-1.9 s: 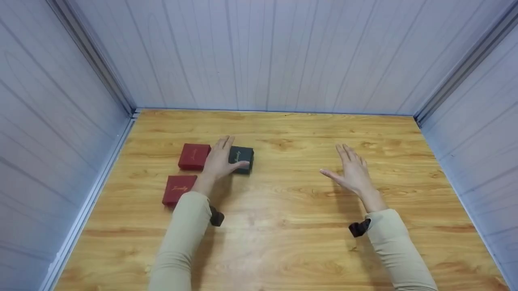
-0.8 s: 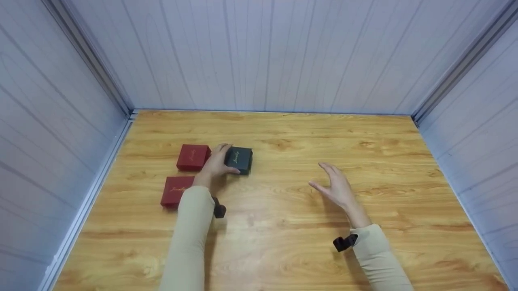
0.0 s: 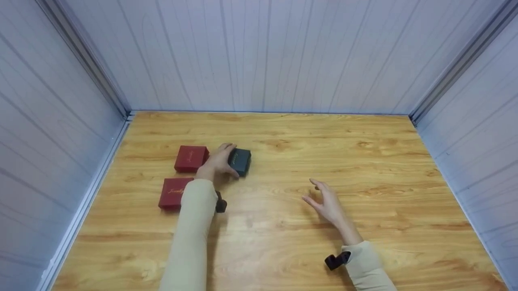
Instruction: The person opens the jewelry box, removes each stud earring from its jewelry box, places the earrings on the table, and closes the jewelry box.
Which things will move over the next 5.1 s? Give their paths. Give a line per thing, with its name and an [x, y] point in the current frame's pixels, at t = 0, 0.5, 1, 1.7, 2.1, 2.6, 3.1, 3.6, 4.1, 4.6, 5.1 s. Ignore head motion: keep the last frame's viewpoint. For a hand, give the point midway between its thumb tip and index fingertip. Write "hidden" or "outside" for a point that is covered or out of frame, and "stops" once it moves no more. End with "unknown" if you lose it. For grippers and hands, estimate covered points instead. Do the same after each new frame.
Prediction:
dark green jewelry box lid with gold lettering: [239, 160] [240, 161] [239, 161] [242, 163] [250, 170] [263, 180] [273, 194] [282, 205] [288, 210] stops
jewelry box base with black insert: hidden hidden hidden hidden hidden hidden [283, 197] [291, 208] [296, 213] stops
left hand: [235, 158] [237, 160] [236, 160] [238, 163] [246, 171] [259, 181] [269, 193] [278, 204] [284, 211] stops
right hand: [304, 186] [301, 191] [297, 193] [292, 195] [293, 194] [292, 195] [293, 202] [292, 208] [295, 212] stops

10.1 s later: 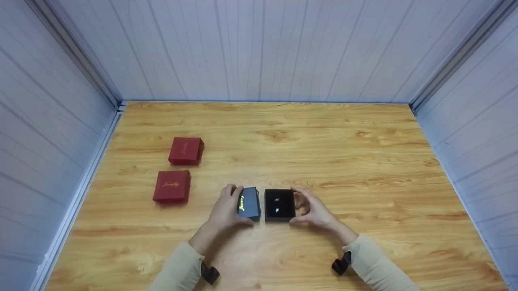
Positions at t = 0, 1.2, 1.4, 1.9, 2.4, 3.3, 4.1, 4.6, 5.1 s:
left hand: [246, 202] [247, 204] [250, 201] [258, 196] [267, 195] [276, 198] stops

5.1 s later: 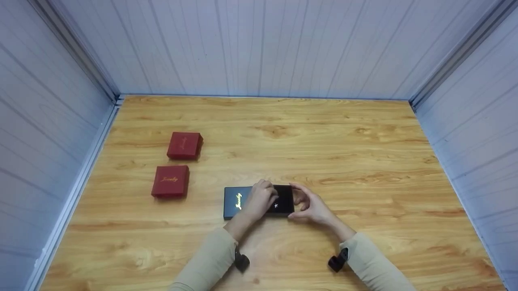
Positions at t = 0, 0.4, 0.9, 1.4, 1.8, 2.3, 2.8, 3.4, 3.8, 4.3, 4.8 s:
small silver stud earring: hidden hidden hidden hidden hidden [277, 194] [277, 190] [271, 177] [268, 168] hidden hidden
left hand: [275, 193] [275, 193] [276, 193] [275, 193] [276, 192] [275, 192] [275, 188] [269, 175] [266, 165] [259, 157] [254, 150]

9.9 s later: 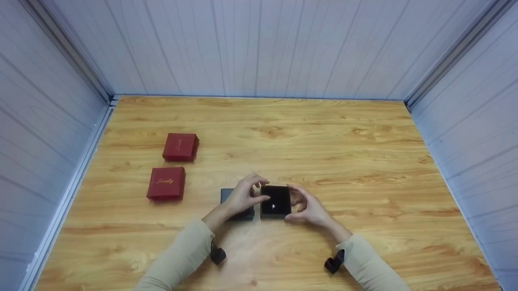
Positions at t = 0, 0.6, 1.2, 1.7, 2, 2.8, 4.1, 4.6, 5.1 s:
silver star stud earring: [274, 206] [274, 206] [274, 206] [274, 206] [274, 206] [274, 206] [274, 203] [273, 196] [269, 183]
left hand: [267, 189] [270, 199] [271, 202] [272, 204] [273, 205] [272, 206] [272, 202] [271, 194] [267, 181]

